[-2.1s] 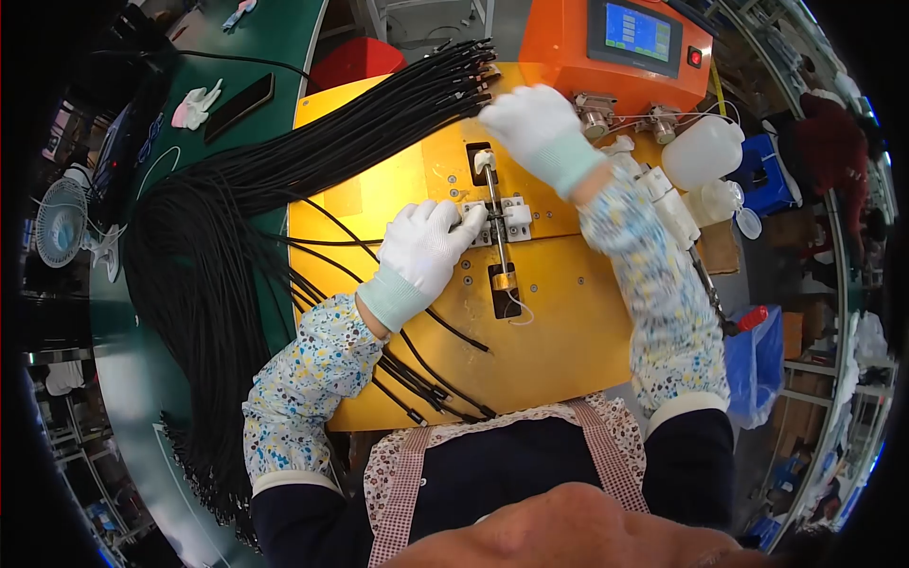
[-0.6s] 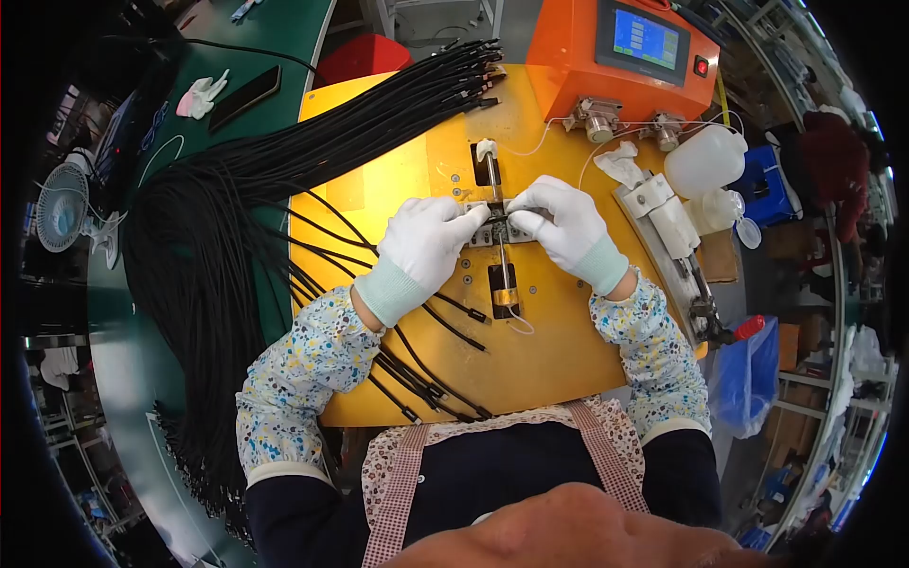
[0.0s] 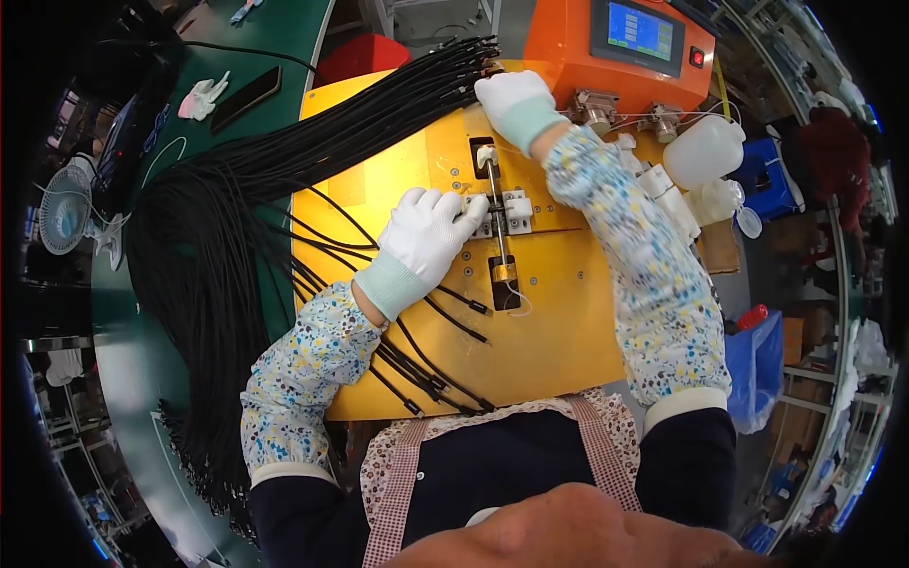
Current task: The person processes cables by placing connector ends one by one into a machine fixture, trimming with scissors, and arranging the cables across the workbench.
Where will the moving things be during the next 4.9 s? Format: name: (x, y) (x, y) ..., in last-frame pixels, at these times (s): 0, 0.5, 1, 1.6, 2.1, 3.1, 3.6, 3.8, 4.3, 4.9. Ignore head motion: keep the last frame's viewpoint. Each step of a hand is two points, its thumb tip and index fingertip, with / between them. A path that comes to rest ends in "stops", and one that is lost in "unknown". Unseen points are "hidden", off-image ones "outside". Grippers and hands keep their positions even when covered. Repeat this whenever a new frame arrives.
black cable: hidden (393, 152) (398, 155) (374, 212) (365, 227) (361, 237) stops
black cable: hidden hidden hidden hidden hidden (415, 134) (383, 188) (385, 187) (385, 185) (385, 179)
right hand: (490, 103)/(491, 101) (508, 149)/(503, 141) (512, 161)/(514, 150) (515, 205)/(517, 199) (472, 120)/(475, 113) (531, 116)/(533, 105) (512, 206)/(510, 199) (521, 144)/(521, 136) (469, 105)/(473, 105) (488, 101)/(492, 94)

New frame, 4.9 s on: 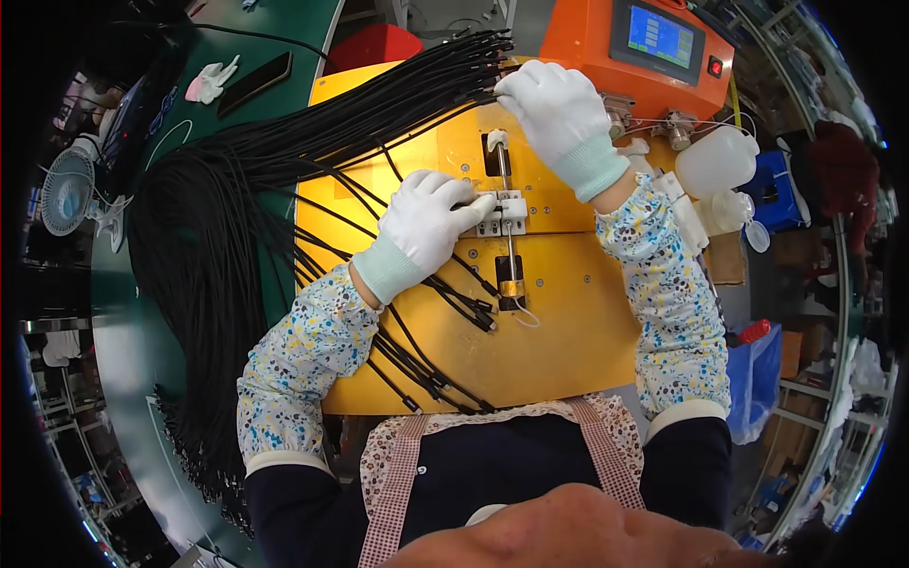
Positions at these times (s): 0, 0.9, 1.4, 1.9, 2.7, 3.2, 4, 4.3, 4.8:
black cable: (412, 136) (383, 179) (382, 178) (385, 180) (379, 198) (379, 198) hidden hidden hidden
black cable: hidden hidden hidden (443, 86) (388, 180) (390, 178) (387, 172) (329, 195) hidden
left hand: (458, 217)/(489, 199) (451, 219)/(493, 203) (452, 219)/(491, 203) (460, 217)/(490, 203) (459, 219)/(493, 199) (451, 220)/(496, 206) (460, 214)/(496, 200) (429, 216)/(437, 197) (394, 317)/(394, 298)
right hand: (504, 97)/(509, 90) (520, 120)/(521, 115) (475, 92)/(475, 87) (546, 68)/(533, 54) (527, 203)/(523, 198) (556, 189)/(556, 179) (554, 188)/(555, 177) (548, 189)/(548, 177) (469, 104)/(459, 96)

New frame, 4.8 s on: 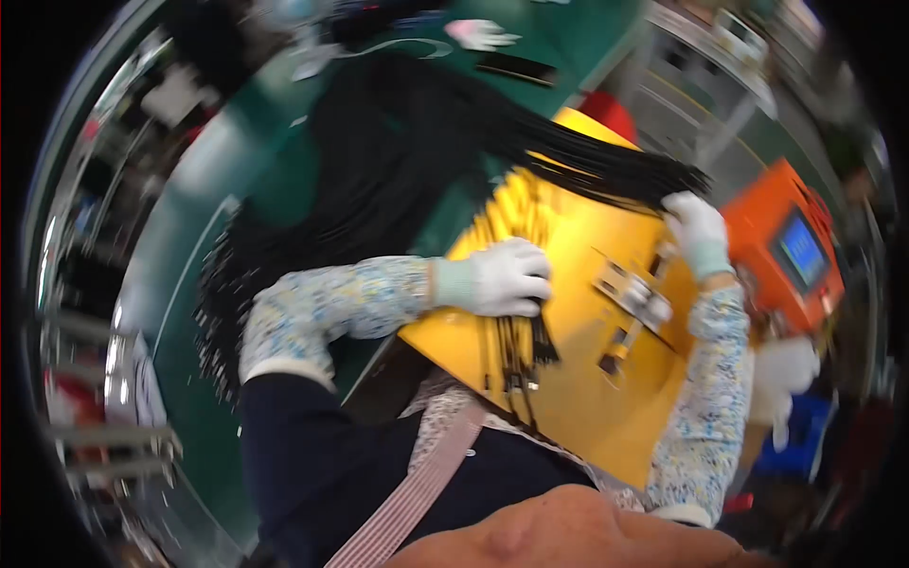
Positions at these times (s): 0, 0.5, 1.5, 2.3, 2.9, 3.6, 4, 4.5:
small bunch of black cables: (517, 270) (463, 264) (507, 232) stops
black cable: hidden (605, 186) (552, 236) (554, 237) (544, 247) (561, 245) stops
white wiping cloth: (744, 321) (744, 321) (744, 321) (744, 321) (744, 321) (658, 307) (645, 309) (739, 309)
left hand: (530, 313)/(544, 300) (487, 300)/(487, 284) (619, 286)/(646, 289) (620, 292)/(646, 292) (623, 278)/(655, 279) (634, 261)/(659, 253) stops
right hand: (670, 216)/(667, 205) (680, 208)/(682, 201) (658, 303)/(661, 301) (687, 213)/(686, 207) (759, 246)/(760, 240) (654, 323)/(650, 331) (647, 306)/(637, 324) (738, 313)/(737, 308)

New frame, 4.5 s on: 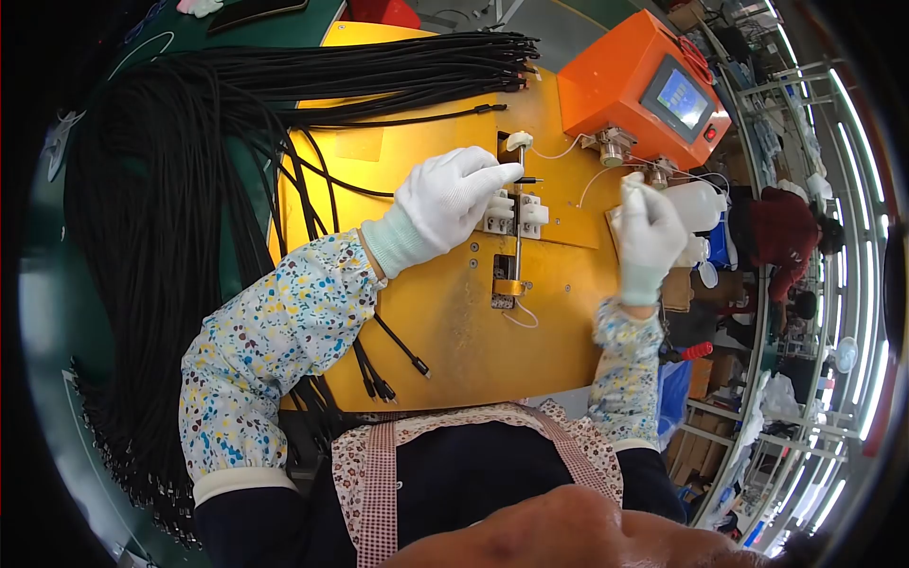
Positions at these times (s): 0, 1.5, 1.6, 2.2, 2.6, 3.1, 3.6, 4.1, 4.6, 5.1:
black cable: (381, 195) (379, 189) (375, 184) (405, 298) stops
black cable: (398, 122) (398, 122) (398, 122) (390, 118) (382, 171) (392, 186) (385, 187) (386, 187) (377, 194) (376, 217)
black cable: hidden hidden hidden hidden hidden hidden hidden hidden (499, 66) (403, 172)
left hand: (486, 187)/(516, 170) (510, 227)/(520, 217) (512, 224)/(521, 217) (495, 215)/(522, 190) (498, 195)/(488, 189) (496, 213)/(503, 201) (472, 218)/(508, 201) (473, 217)/(510, 203) (473, 210)/(511, 203) (483, 221)/(504, 198)
right hand: (632, 190)/(627, 182) (528, 229)/(533, 219) (535, 228)/(540, 219) (498, 113)/(493, 104) (533, 196)/(527, 186) (548, 215)/(546, 212) (527, 105)/(528, 91) (496, 79)/(497, 75) (582, 93)/(575, 77) (535, 217)/(532, 211)

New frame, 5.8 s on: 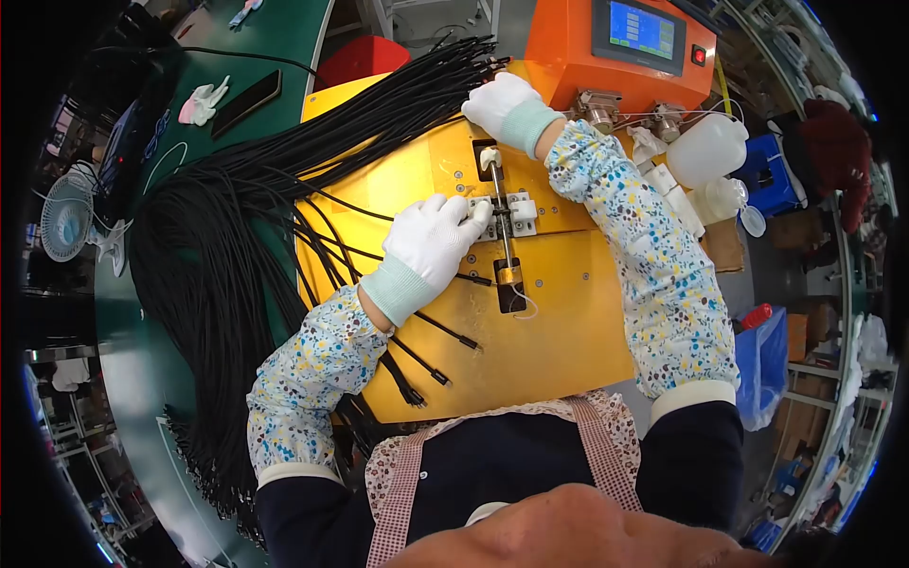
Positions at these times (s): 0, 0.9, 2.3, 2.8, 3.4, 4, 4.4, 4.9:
black cable: (376, 214) (363, 232) (368, 244) (368, 244) (368, 244) hidden hidden hidden
black cable: (401, 143) (404, 168) (374, 227) (374, 226) (367, 225) hidden hidden hidden
black cable: hidden hidden hidden hidden (397, 180) (377, 235) (363, 251) (365, 251)
left hand: (461, 236)/(479, 209) (450, 227)/(479, 211) (456, 229)/(486, 208) (458, 228)/(487, 209) (452, 227)/(481, 213) (480, 235)/(487, 219) (454, 227)/(483, 205) (454, 234)/(484, 211)
right hand: (485, 118)/(485, 118) (536, 159)/(538, 154) (516, 163)/(516, 156) (495, 94)/(487, 90) (529, 153)/(521, 142) (501, 224)/(499, 213) (514, 209)/(516, 203) (447, 91)/(446, 81)

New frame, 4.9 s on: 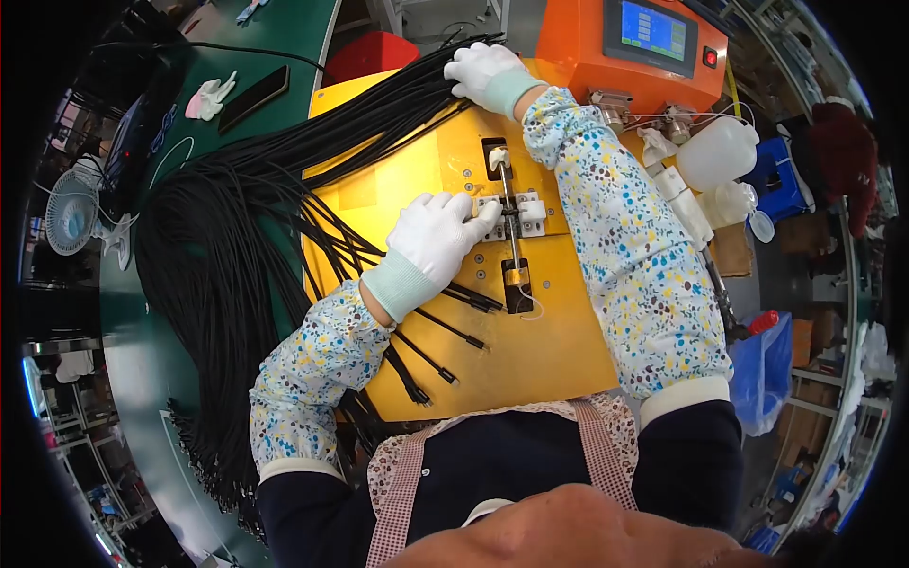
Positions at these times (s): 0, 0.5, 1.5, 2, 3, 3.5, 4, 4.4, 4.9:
black cable: hidden (396, 83) (374, 233) (376, 233) hidden hidden hidden hidden hidden
black cable: hidden hidden (401, 149) (401, 149) (378, 193) (384, 212) (380, 218) (368, 239) hidden
black cable: hidden hidden hidden hidden hidden hidden hidden (408, 120) (364, 185)
left hand: (462, 233)/(492, 211) (465, 222)/(496, 207) (461, 226)/(490, 204) (465, 230)/(493, 206) (452, 234)/(487, 219) (465, 230)/(496, 210) (467, 231)/(493, 213) (467, 219)/(495, 207) (458, 205)/(471, 186)
right hand: (456, 89)/(456, 78) (477, 60)/(466, 53) (525, 209)/(527, 201) (480, 111)/(477, 106) (525, 188)/(523, 183) (518, 134)/(520, 127) (463, 93)/(471, 90) (482, 87)/(487, 80) (501, 188)/(497, 180)

